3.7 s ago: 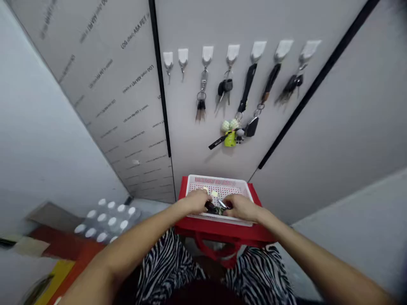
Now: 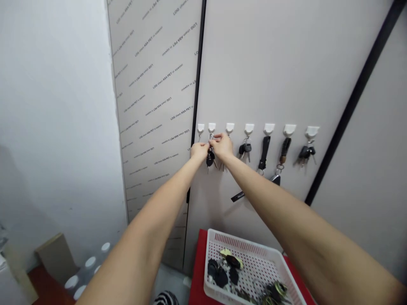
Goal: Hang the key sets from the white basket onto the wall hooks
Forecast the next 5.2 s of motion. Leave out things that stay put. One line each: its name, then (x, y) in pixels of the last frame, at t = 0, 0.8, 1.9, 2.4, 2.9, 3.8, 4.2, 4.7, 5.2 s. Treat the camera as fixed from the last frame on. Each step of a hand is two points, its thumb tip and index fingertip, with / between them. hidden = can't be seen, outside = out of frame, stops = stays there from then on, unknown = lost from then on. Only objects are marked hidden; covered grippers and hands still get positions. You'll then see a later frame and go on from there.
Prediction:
small black key set: (219, 276) (219, 276) (221, 272) (223, 257) (225, 229) (199, 144) (199, 148) stops
black keys with pale yellow tag: (231, 260) (231, 260) (241, 252) (233, 264) (229, 261) (229, 261) (229, 261) (238, 269) (237, 267)
left hand: (209, 145)/(209, 150) (224, 232)/(227, 228) (223, 262)/(225, 250) (224, 245)/(230, 240) (225, 220)/(227, 215) unknown
right hand: (210, 140)/(213, 137) (239, 246)/(235, 244) (248, 246)/(245, 248) (238, 263)/(227, 262) (229, 223)/(227, 225) (201, 139)/(197, 137) (206, 159)/(201, 156) (255, 256)/(246, 257) (263, 273)/(256, 274)

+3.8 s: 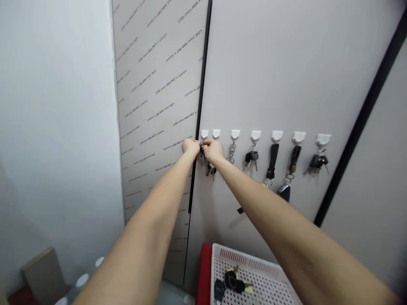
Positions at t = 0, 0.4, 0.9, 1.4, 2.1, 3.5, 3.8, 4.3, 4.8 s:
lime green fob keychain with charms and black strap: (269, 180) (269, 180) (269, 180) (269, 180) (269, 180) (280, 189) (296, 180) (240, 283) (240, 283)
bunch of black-headed keys: (317, 162) (317, 162) (317, 162) (317, 162) (317, 162) (339, 153) (329, 158) (287, 299) (287, 299)
black and grey keys on a ring: (251, 158) (251, 158) (251, 158) (251, 158) (251, 158) (251, 158) (251, 158) (251, 158) (252, 139)
black keys with pale yellow tag: (236, 283) (236, 283) (247, 294) (246, 291) (237, 284) (237, 284) (237, 284) (237, 284) hidden
right hand: (205, 147)/(200, 144) (211, 168)/(205, 164) (267, 281)/(257, 280) (277, 301)/(269, 302) outside (344, 139)/(337, 146) (325, 148)/(319, 152) (297, 200)/(292, 201) unknown

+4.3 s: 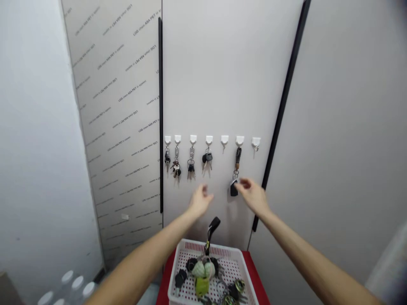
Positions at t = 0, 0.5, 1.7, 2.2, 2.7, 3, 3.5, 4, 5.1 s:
lime green fob keychain with charms and black strap: (204, 271) (204, 271) (204, 271) (204, 271) (204, 271) (204, 271) (204, 271) (204, 271) (191, 265)
black car fob with brown leather strap: (236, 174) hidden hidden hidden hidden hidden (230, 285) stops
black and grey keys on a ring: (207, 159) (205, 144) hidden hidden hidden hidden hidden hidden hidden
black keys on a silver clip: (191, 166) (191, 166) (190, 148) (196, 184) (212, 202) (221, 205) (217, 253) hidden hidden
mixed keys on a silver carabiner: (176, 167) (176, 167) (169, 153) (170, 158) (174, 139) (172, 137) (199, 240) hidden hidden
small black key set: (167, 158) (167, 158) (166, 152) (167, 153) (171, 140) (169, 137) (196, 241) hidden hidden
left hand: (214, 200)/(210, 193) (208, 143)/(208, 146) (166, 148)/(167, 149) (166, 149)/(167, 148) (173, 130)/(173, 131) (167, 126)/(168, 127) (197, 235)/(199, 236) (201, 205)/(204, 225) (194, 246)/(194, 241)

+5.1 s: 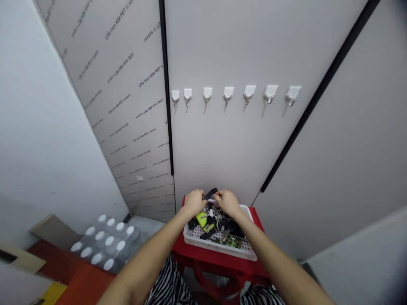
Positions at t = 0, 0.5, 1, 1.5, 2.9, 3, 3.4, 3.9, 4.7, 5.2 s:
lime green fob keychain with charms and black strap: (203, 215) (203, 214) (210, 212) (220, 205) (282, 161) (279, 163) (267, 156) stops
left hand: (205, 202)/(205, 197) (208, 195)/(208, 198) (217, 199)/(218, 200) (228, 187)/(223, 185) (291, 137)/(290, 135) (287, 140)/(285, 136) (263, 154)/(264, 150) (214, 206)/(217, 203) (219, 226)/(220, 215) (207, 216)/(211, 212)
right hand: (214, 195)/(214, 199) (210, 188)/(211, 192) (220, 178)/(219, 182) (231, 169)/(226, 168) (290, 108)/(290, 110) (287, 110)/(287, 112) (278, 132)/(282, 128) (243, 196)/(240, 191) (235, 236)/(226, 215) (238, 231)/(228, 215)

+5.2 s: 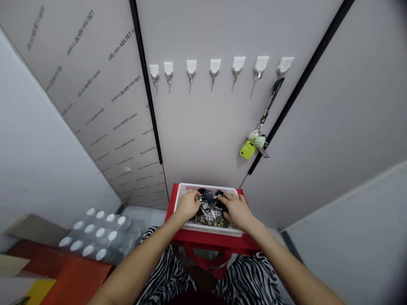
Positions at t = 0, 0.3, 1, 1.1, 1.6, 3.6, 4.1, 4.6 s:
black car fob with brown leather strap: (219, 203) (219, 202) (221, 190) (218, 193) (208, 201) (245, 116) stops
left hand: (196, 201)/(200, 197) (195, 200)/(200, 197) (208, 191)/(216, 201) (204, 184)/(214, 193) (203, 179)/(208, 183) (202, 179)/(205, 177) (202, 196)/(203, 192) (195, 199)/(199, 193)
right hand: (225, 212)/(217, 198) (224, 211)/(217, 202) (229, 187)/(226, 186) (226, 191)/(223, 189) (218, 203)/(216, 199) unknown

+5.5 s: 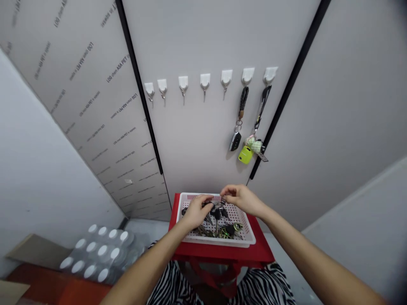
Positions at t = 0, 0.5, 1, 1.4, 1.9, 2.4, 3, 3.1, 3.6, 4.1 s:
mixed keys on a silver carabiner: (218, 208) (211, 188) (226, 112) (221, 120) stops
left hand: (212, 205)/(215, 198) (212, 175)/(215, 179) (225, 95)/(227, 101) (221, 103)/(224, 108) (197, 199)/(200, 197) (194, 206)/(201, 204) (191, 208)/(197, 207) (191, 208)/(197, 208) (189, 202)/(194, 202) (188, 204)/(196, 204)
right hand: (225, 198)/(221, 198) (212, 170)/(212, 165) (229, 92)/(226, 92) (227, 102)/(225, 101) (218, 195)/(215, 194) (214, 208)/(210, 205) (202, 228)/(201, 218) (204, 229)/(203, 221) (205, 220)/(202, 220) (202, 217)/(203, 221)

